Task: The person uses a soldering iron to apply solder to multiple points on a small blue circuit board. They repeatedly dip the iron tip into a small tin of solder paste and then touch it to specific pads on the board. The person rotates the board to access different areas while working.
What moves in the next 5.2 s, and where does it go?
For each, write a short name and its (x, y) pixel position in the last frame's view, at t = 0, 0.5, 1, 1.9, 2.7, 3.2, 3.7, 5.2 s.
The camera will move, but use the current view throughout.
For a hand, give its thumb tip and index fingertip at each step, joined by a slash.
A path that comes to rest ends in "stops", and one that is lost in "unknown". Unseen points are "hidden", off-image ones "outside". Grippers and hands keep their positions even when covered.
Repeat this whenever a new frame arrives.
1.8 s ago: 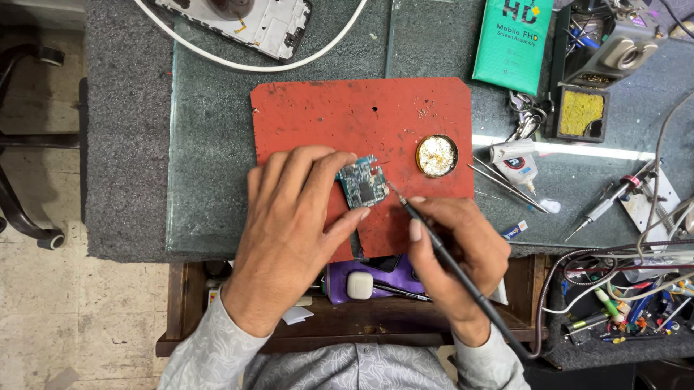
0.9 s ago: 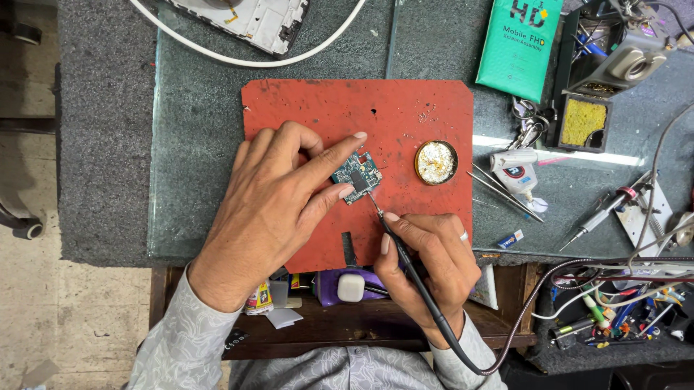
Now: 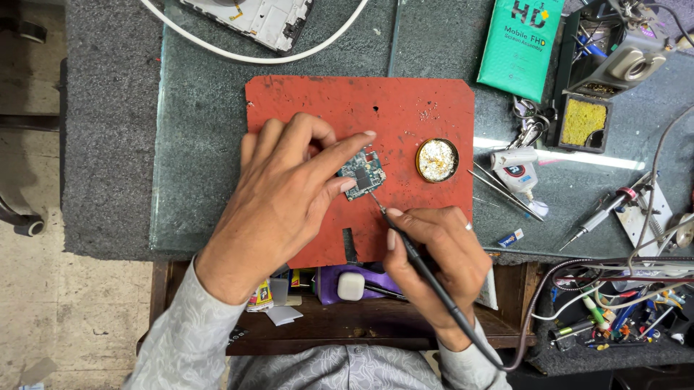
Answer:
small blue circuit board: (359, 173) (367, 163) stops
black soldering iron: (429, 277) (450, 268) (450, 268) (449, 269) (447, 271) (441, 273) (439, 273) (433, 273)
left hand: (342, 185)/(367, 136) (347, 175)/(377, 133) stops
right hand: (393, 233)/(400, 217) (411, 228)/(419, 212) (409, 226)/(417, 211) (409, 228)/(416, 212) (407, 227)/(413, 214) (401, 230)/(406, 215) (396, 230)/(402, 214) (385, 232)/(389, 214)

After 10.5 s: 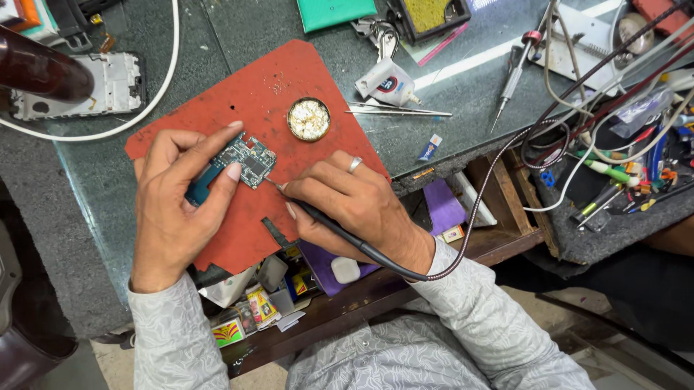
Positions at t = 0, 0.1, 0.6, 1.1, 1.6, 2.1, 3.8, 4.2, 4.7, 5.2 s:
black soldering iron: (342, 232) (342, 233) (345, 234) (343, 233) (348, 233) (350, 240) (376, 195) (376, 197) (373, 202) (400, 211)
right hand: (297, 208)/(293, 192) (296, 207)/(293, 193) (297, 205)/(298, 193) (297, 205)/(297, 192) (302, 201)/(297, 186) (306, 205)/(296, 192) (356, 196)/(345, 174) (353, 190)/(343, 168) (344, 189)/(337, 166) (356, 166)/(356, 142)

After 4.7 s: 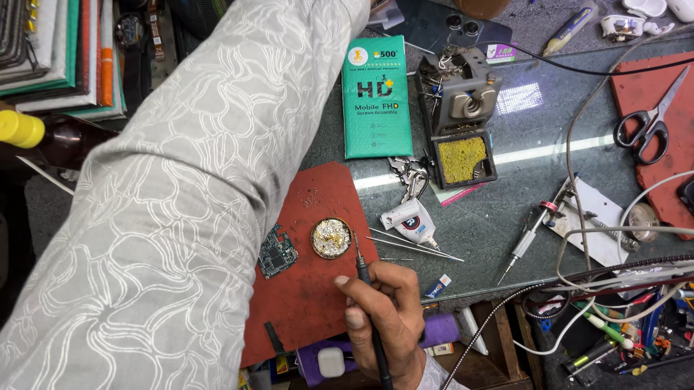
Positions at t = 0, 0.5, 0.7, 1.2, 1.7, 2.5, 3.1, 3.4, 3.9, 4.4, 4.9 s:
small blue circuit board: (273, 252) (273, 252) (273, 252) (293, 246) (301, 244) (295, 241) (291, 249) (291, 256) (282, 260) stops
black soldering iron: (373, 323) (397, 336) (412, 318) (402, 315) (407, 308) (379, 338) (378, 332) (380, 348) (373, 343) (363, 339) (361, 342)
left hand: (331, 42)/(325, 21) (335, 87)/(325, 57) (269, 207)/(246, 200) (290, 230)/(273, 189) (302, 228)/(283, 182) (310, 238)/(281, 178) (305, 264)/(276, 213) (306, 268)/(271, 253) (300, 267)/(291, 234) (300, 269)/(278, 241) (302, 268)/(279, 241)
right hand: (349, 303)/(347, 277) (364, 280)/(369, 259) (369, 265)/(373, 248) (361, 258)/(363, 246) (372, 251)/(375, 243) (354, 287)/(352, 272) (353, 287)/(344, 272) (341, 294)/(342, 286) (337, 292)/(340, 286) (331, 299)/(336, 294) (330, 299)/(333, 292)

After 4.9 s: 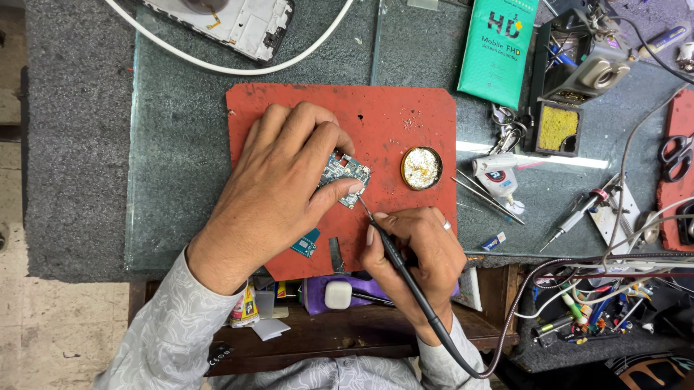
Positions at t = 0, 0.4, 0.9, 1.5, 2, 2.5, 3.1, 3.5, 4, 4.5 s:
small blue circuit board: (340, 177) (339, 178) (340, 178) (338, 177) (339, 177) (340, 178) (339, 178) (339, 178) (337, 176) (325, 171)
black soldering iron: (409, 278) (407, 280) (407, 282) (408, 285) (404, 283) (406, 281) (410, 284) (408, 283) (430, 281) (457, 268)
left hand: (357, 190)/(342, 152) (356, 191)/(340, 151) (356, 192)/(339, 152) (353, 192)/(336, 151) (354, 193)/(335, 154) (355, 193)/(334, 154) (354, 194)/(333, 156) (353, 193)/(334, 154) (352, 193)/(332, 156) (337, 173)/(329, 144)
right hand: (371, 230)/(384, 224) (370, 234)/(384, 227) (368, 235)/(384, 231) (372, 233)/(384, 231) (369, 235)/(381, 233) (369, 228)/(385, 230) (369, 234)/(382, 233) (369, 234)/(380, 229) (384, 222)/(398, 216) (418, 210)/(413, 213)

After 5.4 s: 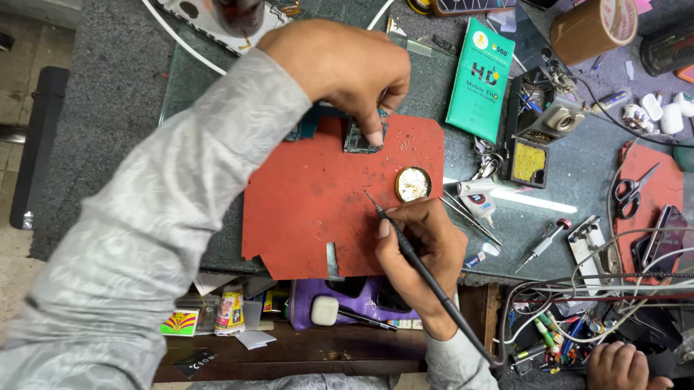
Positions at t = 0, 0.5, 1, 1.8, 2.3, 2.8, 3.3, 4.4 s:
small blue circuit board: (356, 130) (345, 153) (341, 157) (342, 159) (341, 161) (339, 163) stops
black soldering iron: (427, 276) (413, 262) (406, 254) (405, 255) (408, 256) (408, 256) (403, 258) (398, 258)
left hand: (371, 149)/(373, 113) (356, 168)/(362, 127) (349, 160)/(354, 129) (351, 160)/(354, 130) (351, 165)/(348, 133) (349, 166)/(351, 132) stops
right hand: (387, 223)/(397, 217) (379, 218)/(392, 212) (379, 211)/(396, 211) (372, 209)/(388, 210) (375, 209)/(392, 210) (376, 209)/(393, 210) (372, 213)/(390, 216) (369, 213)/(385, 215)

